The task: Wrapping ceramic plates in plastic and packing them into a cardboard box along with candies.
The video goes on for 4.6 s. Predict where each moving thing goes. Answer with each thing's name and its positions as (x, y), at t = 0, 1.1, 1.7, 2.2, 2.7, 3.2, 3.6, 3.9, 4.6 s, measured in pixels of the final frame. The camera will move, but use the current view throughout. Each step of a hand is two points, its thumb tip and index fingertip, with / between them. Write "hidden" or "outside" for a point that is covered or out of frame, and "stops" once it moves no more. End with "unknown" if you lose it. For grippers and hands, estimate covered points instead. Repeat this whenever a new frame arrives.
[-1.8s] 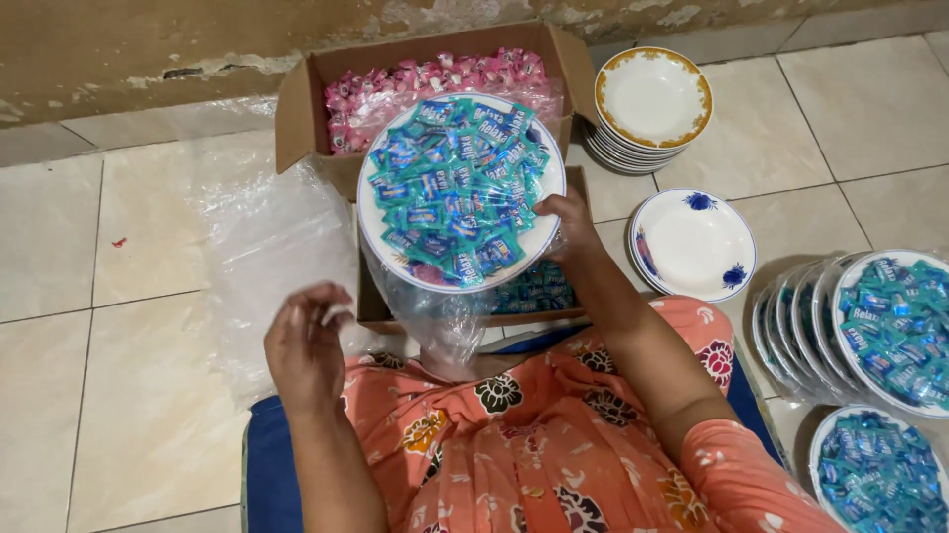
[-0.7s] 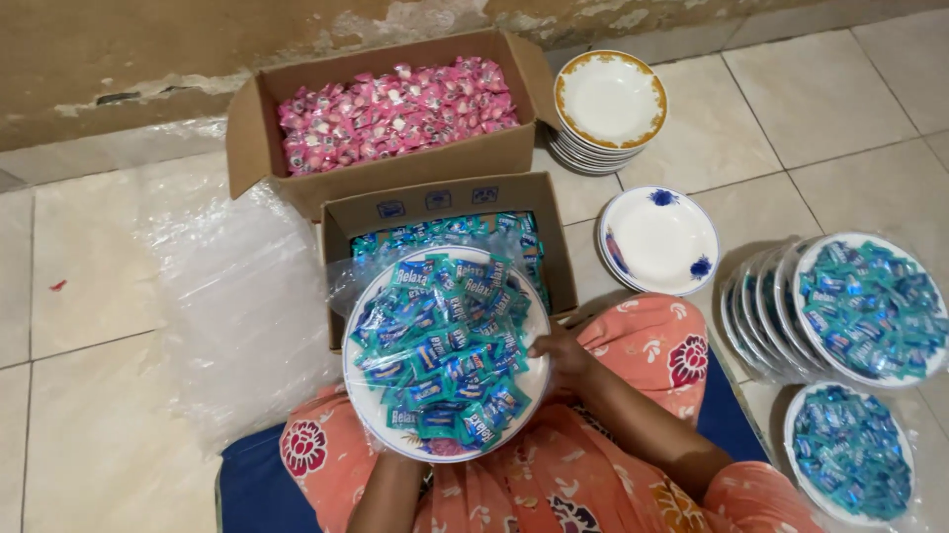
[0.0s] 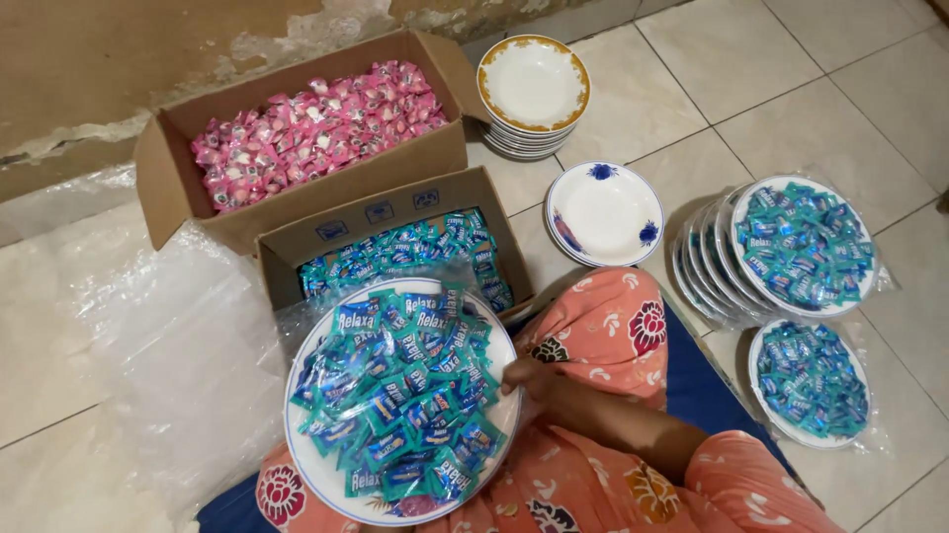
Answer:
plastic-wrapped plate of blue candies: (400, 400) outside (862, 368) (811, 388) stops
clear plastic bag: (185, 363) (185, 363) (185, 363) (185, 363) (185, 363) (183, 361) outside (355, 256) (373, 256)
left hand: (372, 336)/(334, 318) (345, 353)/(315, 351) (366, 326)/(340, 323) (367, 338)/(346, 318) (226, 405)/(154, 430) (174, 432)/(177, 438) (65, 455)/(60, 451) (290, 358)/(294, 352) (384, 358)/(321, 339)
right hand: (508, 401)/(488, 385) (917, 389)/(936, 362) (832, 424)/(843, 410) (858, 404)/(919, 404) (661, 239)/(658, 222) (628, 230)/(622, 218) (592, 241)/(585, 229) (489, 302)/(474, 286) (464, 268)/(465, 259)

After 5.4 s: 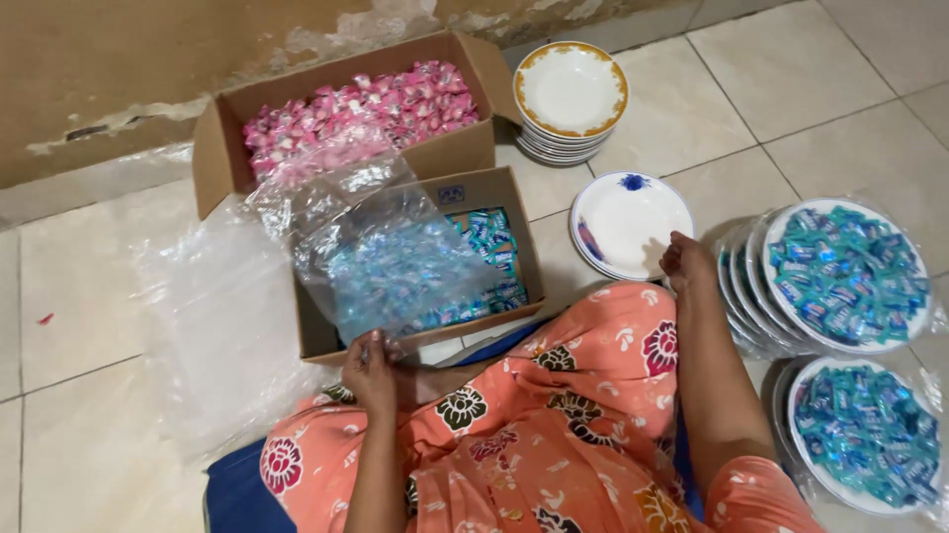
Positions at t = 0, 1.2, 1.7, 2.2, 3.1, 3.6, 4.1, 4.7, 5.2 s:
clear plastic bag: (378, 244) (380, 277) (375, 282) (379, 288) (390, 325) (402, 327) (416, 337) (437, 353) (436, 358)
white plate with blue flowers: (633, 224) (632, 217) (571, 325) (512, 367) (481, 369) (484, 390) (502, 400) (499, 390) (495, 393)
left hand: (374, 335)/(380, 335) (367, 336)/(381, 340) (389, 336)/(403, 338) (408, 350)/(422, 343) (397, 386)/(401, 386) (421, 423)/(430, 419) (435, 435)/(436, 426) (452, 440)/(448, 428) (452, 451)/(451, 442)
right hand: (677, 235)/(672, 234) (666, 243)/(675, 243) (656, 327)/(643, 305) (595, 351)/(581, 337) (556, 389)/(545, 343) (555, 313)/(531, 307) (560, 332)/(549, 337) (585, 340)/(564, 317) (554, 338)/(550, 323)

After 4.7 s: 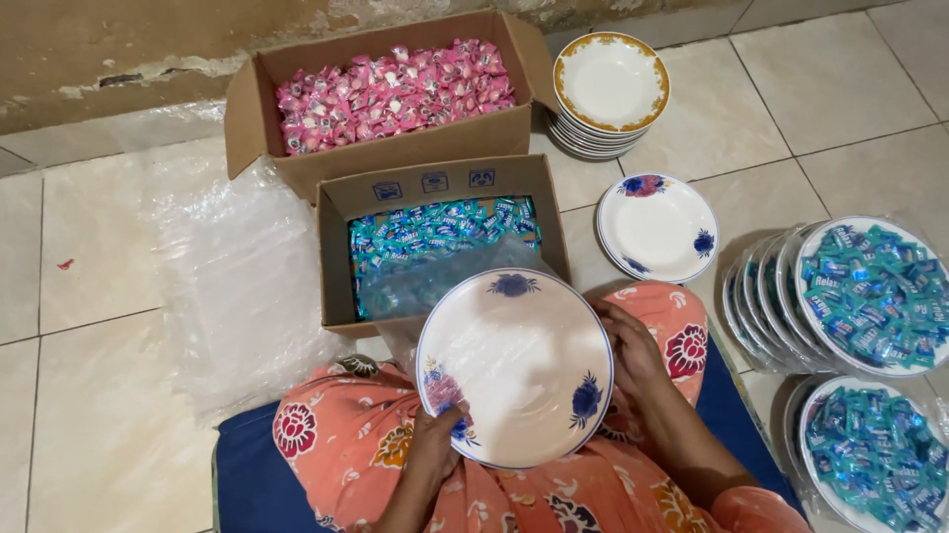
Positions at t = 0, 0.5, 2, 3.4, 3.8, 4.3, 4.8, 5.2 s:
clear plastic bag: (467, 318) (468, 323) (473, 285) (446, 278) (472, 296) (478, 280) (459, 280) (458, 279)
white plate with blue flowers: (515, 367) (510, 370) (472, 267) (446, 272) (473, 285) (482, 260) (461, 267) (457, 256)
left hand: (462, 410)/(460, 399) (459, 421)/(460, 413) (491, 392)/(506, 381) (415, 324)/(405, 318) (420, 324)/(424, 328) (476, 358)/(472, 346) (423, 317)/(400, 314) (425, 281)/(388, 271)
right hand: (606, 327)/(587, 303) (577, 321)/(574, 307) (530, 321)/(523, 295) (539, 350)/(548, 345) (537, 306)/(534, 305) (544, 299)/(546, 266) (502, 334)/(517, 291) (493, 316)/(493, 280)

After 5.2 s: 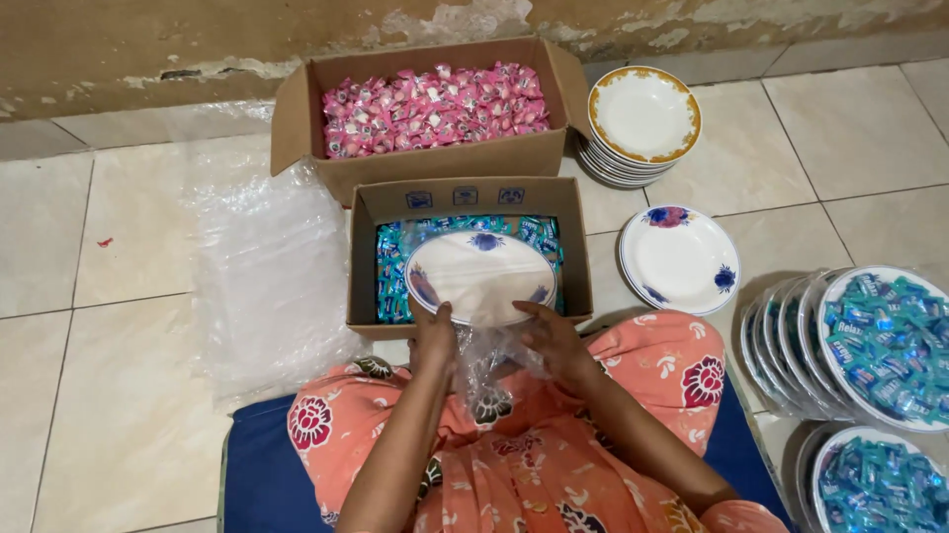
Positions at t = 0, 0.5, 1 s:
clear plastic bag: (480, 299) (468, 314) (473, 306)
left hand: (447, 299)/(411, 286) (430, 307)/(424, 312) (411, 354)/(408, 338)
right hand: (513, 338)/(515, 303) (517, 370)/(515, 305) (567, 325)/(564, 306)

